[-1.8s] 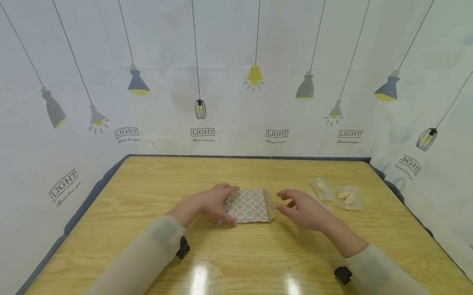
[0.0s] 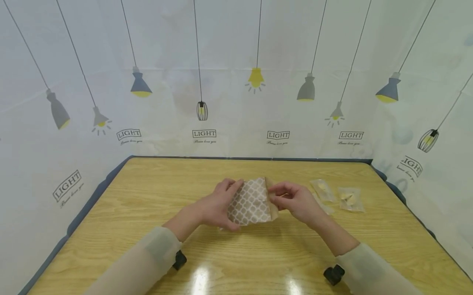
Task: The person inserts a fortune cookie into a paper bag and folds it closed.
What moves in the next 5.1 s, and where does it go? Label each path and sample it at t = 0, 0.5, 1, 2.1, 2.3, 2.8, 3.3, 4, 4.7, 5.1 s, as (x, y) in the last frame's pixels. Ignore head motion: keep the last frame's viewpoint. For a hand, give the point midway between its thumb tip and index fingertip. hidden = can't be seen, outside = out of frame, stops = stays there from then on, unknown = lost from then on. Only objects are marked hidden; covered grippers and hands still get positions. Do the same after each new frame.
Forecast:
fortune cookie in clear wrapper: hidden hidden hidden hidden hidden hidden (314, 205) (311, 208) (302, 196) (290, 193)
right hand: (269, 193) (270, 192) (267, 194) (268, 195) (269, 194) (290, 190) (315, 196) (307, 204) (298, 193) (288, 189)

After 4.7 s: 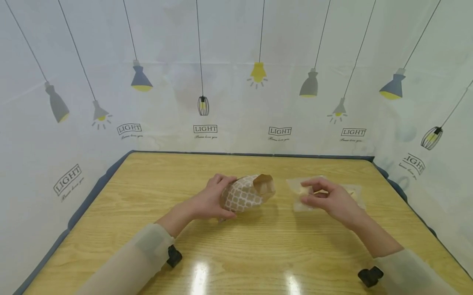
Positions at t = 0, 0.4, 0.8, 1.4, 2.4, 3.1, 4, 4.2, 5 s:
fortune cookie in clear wrapper: (303, 193) (292, 190) (281, 191) (273, 188) (265, 190) hidden (260, 187) stops
right hand: (299, 190) (290, 186) (282, 186) (275, 184) (268, 188) (265, 190) (305, 179) (328, 178) (348, 187)

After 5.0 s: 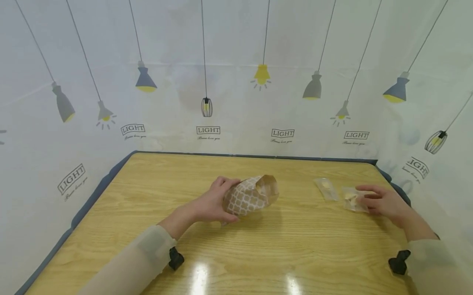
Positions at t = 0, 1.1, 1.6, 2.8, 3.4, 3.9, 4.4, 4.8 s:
fortune cookie in clear wrapper: (355, 200) (329, 189) (301, 188) (270, 190) (270, 191) (269, 192) stops
right hand: (351, 190) (327, 182) (299, 180) (272, 184) (278, 185) (273, 187) (276, 184) (272, 189)

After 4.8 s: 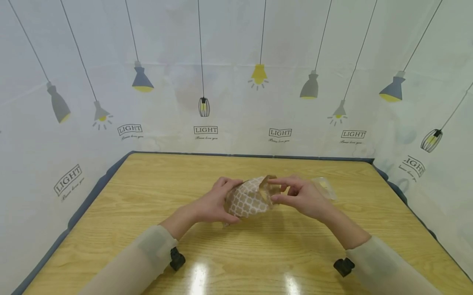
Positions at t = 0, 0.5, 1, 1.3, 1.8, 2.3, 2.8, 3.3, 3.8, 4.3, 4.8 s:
fortune cookie in clear wrapper: (324, 188) (324, 188) (324, 188) (326, 187) (322, 187) (319, 191) (309, 190) (290, 188) (277, 192) (271, 191) (270, 191)
right hand: (269, 188) (282, 185) (323, 178) (325, 178) (318, 184) (314, 186) (303, 182) (291, 179) (280, 182) (274, 184) (273, 182)

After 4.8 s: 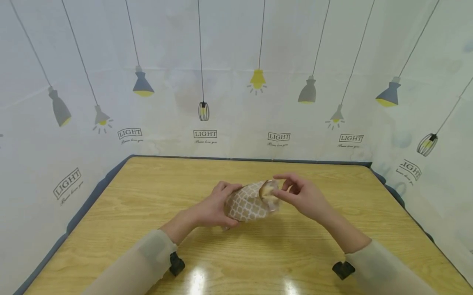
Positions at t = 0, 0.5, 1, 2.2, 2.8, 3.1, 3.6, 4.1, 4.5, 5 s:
patterned brown paper bag: (249, 202) (249, 202) (249, 202) (248, 201) (246, 190) (250, 188) (257, 191) (259, 195) stops
fortune cookie in clear wrapper: (269, 193) (269, 195) (266, 196) (265, 196) (258, 180) (259, 176) (263, 180) (262, 185) stops
left hand: (241, 202) (242, 202) (242, 202) (240, 201) (238, 195) (242, 195) (246, 189) (251, 185) stops
right hand: (272, 185) (275, 189) (270, 192) (270, 191) (270, 190) (263, 190) (269, 186) (270, 186) (272, 182) (270, 188)

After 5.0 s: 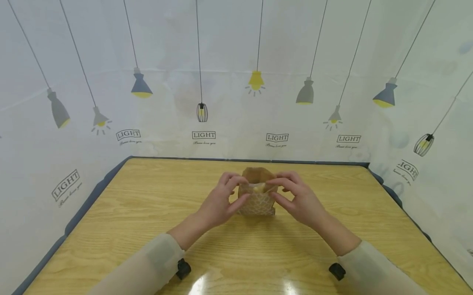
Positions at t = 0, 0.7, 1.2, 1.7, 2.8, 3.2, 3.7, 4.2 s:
patterned brown paper bag: (257, 197) (256, 197) (256, 199) (255, 201) (254, 204) (256, 208) (253, 216) (249, 218)
left hand: (249, 188) (250, 190) (247, 177) (246, 178) (248, 186) (245, 188) stops
right hand: (268, 189) (265, 188) (263, 183) (263, 186) (264, 186) (266, 188) (265, 192) (261, 199)

